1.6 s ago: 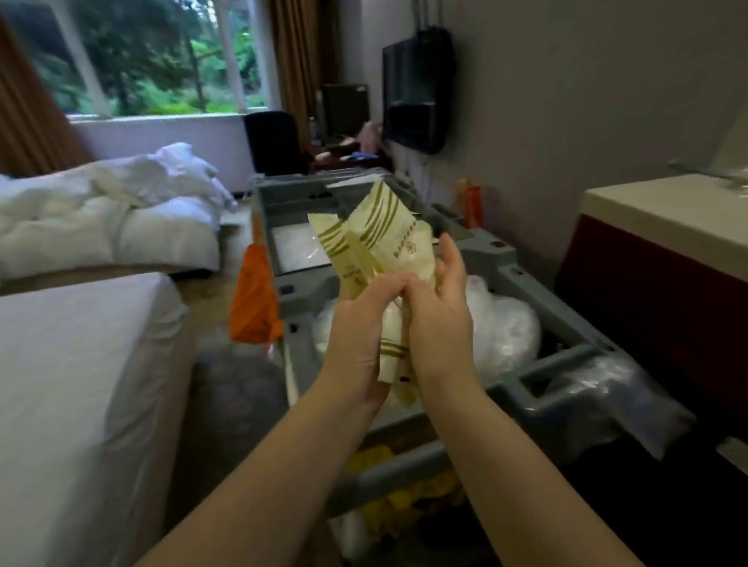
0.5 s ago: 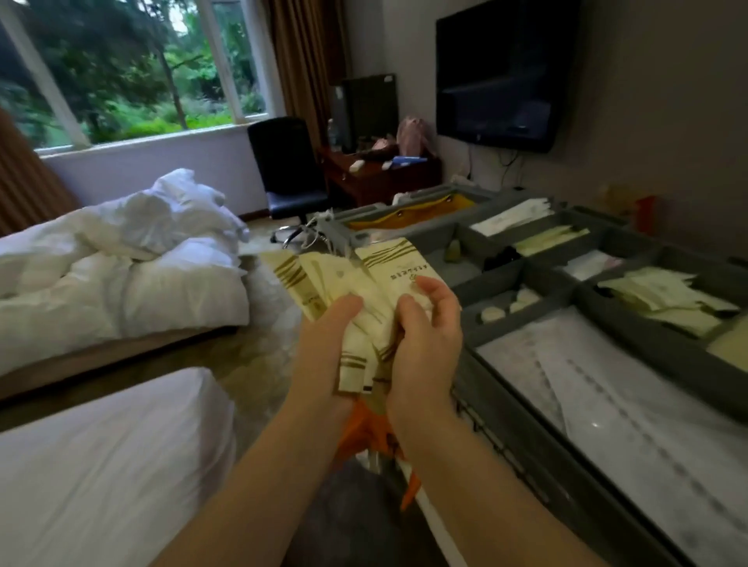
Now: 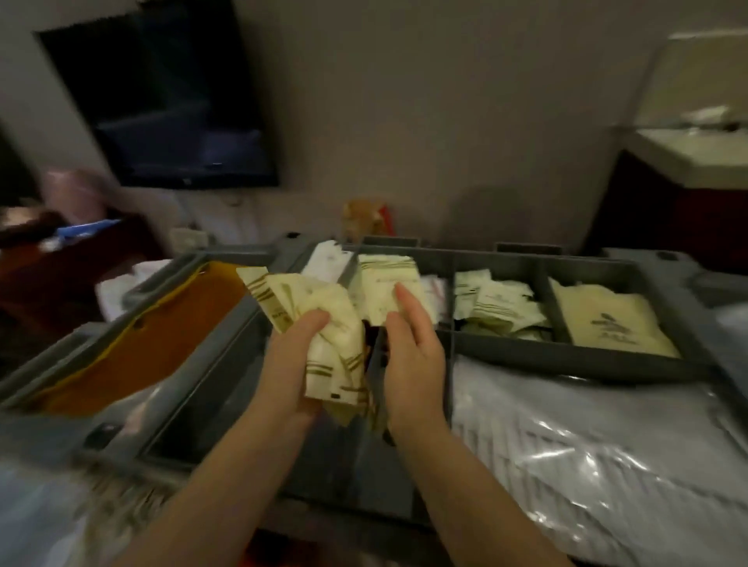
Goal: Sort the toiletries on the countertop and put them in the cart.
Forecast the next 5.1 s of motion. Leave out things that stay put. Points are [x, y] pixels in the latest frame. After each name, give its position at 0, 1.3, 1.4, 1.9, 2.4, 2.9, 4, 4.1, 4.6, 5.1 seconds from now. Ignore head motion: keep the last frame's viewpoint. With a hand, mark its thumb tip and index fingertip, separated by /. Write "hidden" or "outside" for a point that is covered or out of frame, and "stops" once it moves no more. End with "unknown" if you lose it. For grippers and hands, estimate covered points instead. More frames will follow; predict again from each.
short cream toiletry sachet: [390, 286] [423, 266] [434, 270] [475, 272] [480, 278] hidden hidden hidden hidden hidden
short cream toiletry sachet: [333, 345] [387, 283] [396, 284] [413, 286] [402, 285] [480, 267] [472, 286] [472, 286] hidden hidden
short cream toiletry sachet: hidden hidden hidden hidden hidden [405, 282] [495, 269] [493, 273] hidden hidden
long cream striped packet: hidden [366, 298] [378, 299] [409, 301] [412, 306] [407, 296] [383, 289] [381, 288] [356, 259] [303, 256]
long cream toiletry packet: [269, 299] [358, 250] [367, 250] [387, 253] [372, 259] [373, 266] [374, 303] [373, 302] [303, 294] [278, 286]
round wrapped soap: hidden hidden hidden hidden hidden hidden hidden hidden [315, 279] [299, 274]
round wrapped soap with logo: hidden hidden hidden hidden hidden hidden [381, 312] [380, 311] [314, 305] [283, 303]
left hand: [330, 312]/[334, 298] [388, 275]/[398, 269] [398, 277]/[409, 270] [419, 278]/[430, 270] [411, 275]/[416, 269] [414, 287]/[417, 276] [402, 281]/[399, 271] [401, 277]/[400, 270] [328, 277]/[324, 272] [296, 274]/[303, 272]
right hand: [391, 311]/[394, 279] [416, 263]/[429, 278] [422, 267]/[445, 275] [475, 282]/[468, 256] [404, 281]/[415, 269] [484, 251]/[505, 241] [487, 268]/[514, 268] [478, 272]/[497, 266] [372, 266]/[385, 255] [313, 259]/[319, 258]

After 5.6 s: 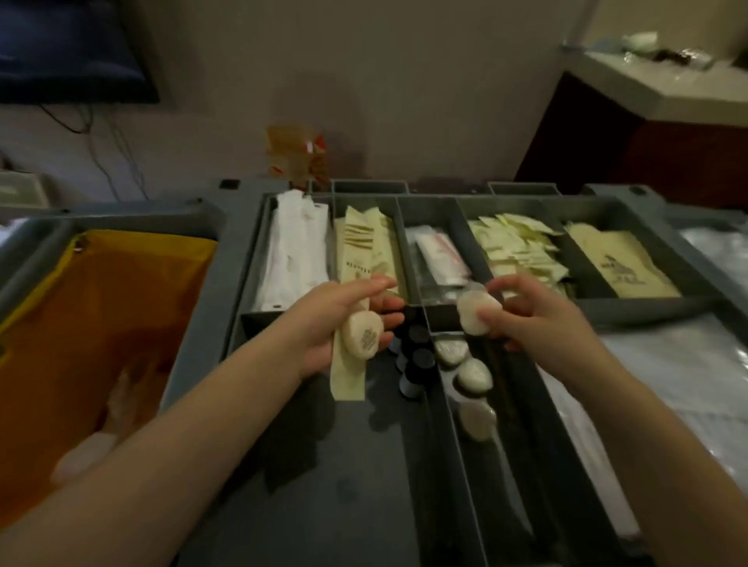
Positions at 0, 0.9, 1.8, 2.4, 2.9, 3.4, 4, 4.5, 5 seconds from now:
long cream toiletry packet: [354, 302] [402, 308] [368, 302] [375, 251] hidden hidden hidden hidden hidden
round wrapped soap: [477, 311] hidden [474, 417] stops
round wrapped soap with logo: [362, 333] [439, 332] [474, 452] stops
small dark bottle with white label: hidden hidden hidden hidden hidden hidden hidden outside [704, 38]
small dark bottle with cream label: hidden hidden hidden hidden hidden hidden outside outside [681, 68]
left hand: [393, 285]/[400, 287] [432, 289]/[437, 271] [373, 247]/[386, 249] [390, 230]/[408, 242] outside outside outside outside [689, 38]/[670, 46]
right hand: [472, 302]/[475, 284] [423, 349]/[449, 299] [371, 290]/[378, 256] [457, 212]/[446, 210] outside outside outside outside [687, 51]/[671, 41]

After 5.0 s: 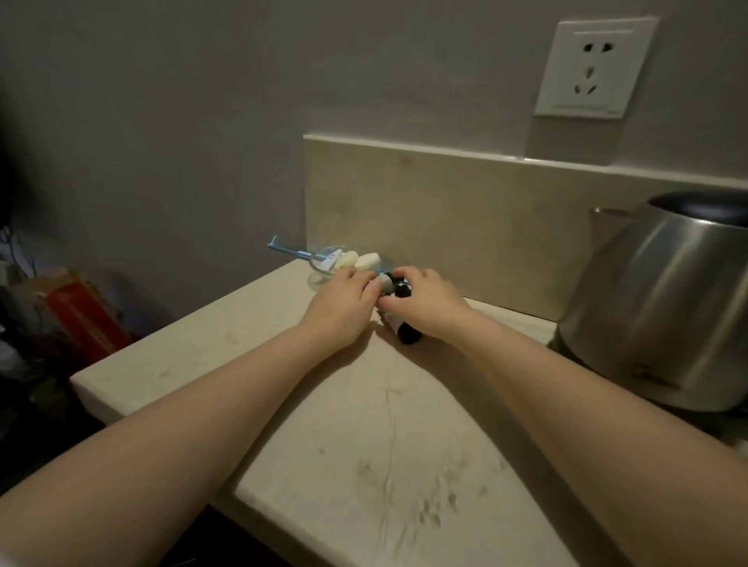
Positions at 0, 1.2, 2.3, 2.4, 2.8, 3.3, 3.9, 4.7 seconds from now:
small dark bottle with white label: [383, 284] hidden hidden hidden hidden hidden outside hidden
small dark bottle with cream label: [400, 324] outside hidden hidden hidden hidden outside outside
left hand: [377, 277]/[378, 282] outside unknown
right hand: [376, 298]/[389, 274] outside/[678, 501] unknown

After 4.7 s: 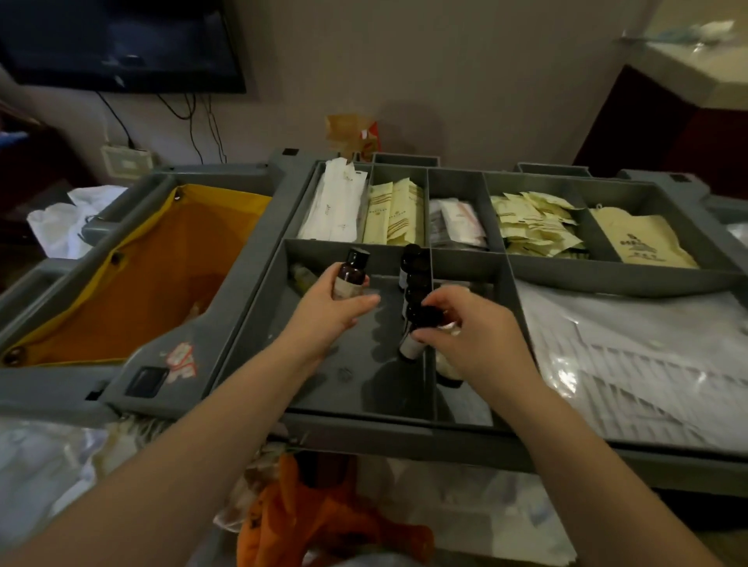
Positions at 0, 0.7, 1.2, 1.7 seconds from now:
small dark bottle with cream label: [349, 278] [393, 269] [388, 285] [416, 360]
left hand: [380, 296]/[371, 275] [406, 299]/[415, 267] [409, 308]/[414, 272] [383, 332]/[384, 307]
right hand: [411, 328]/[417, 295] [402, 336]/[435, 287] [375, 272]/[384, 237] [402, 362]/[410, 336]

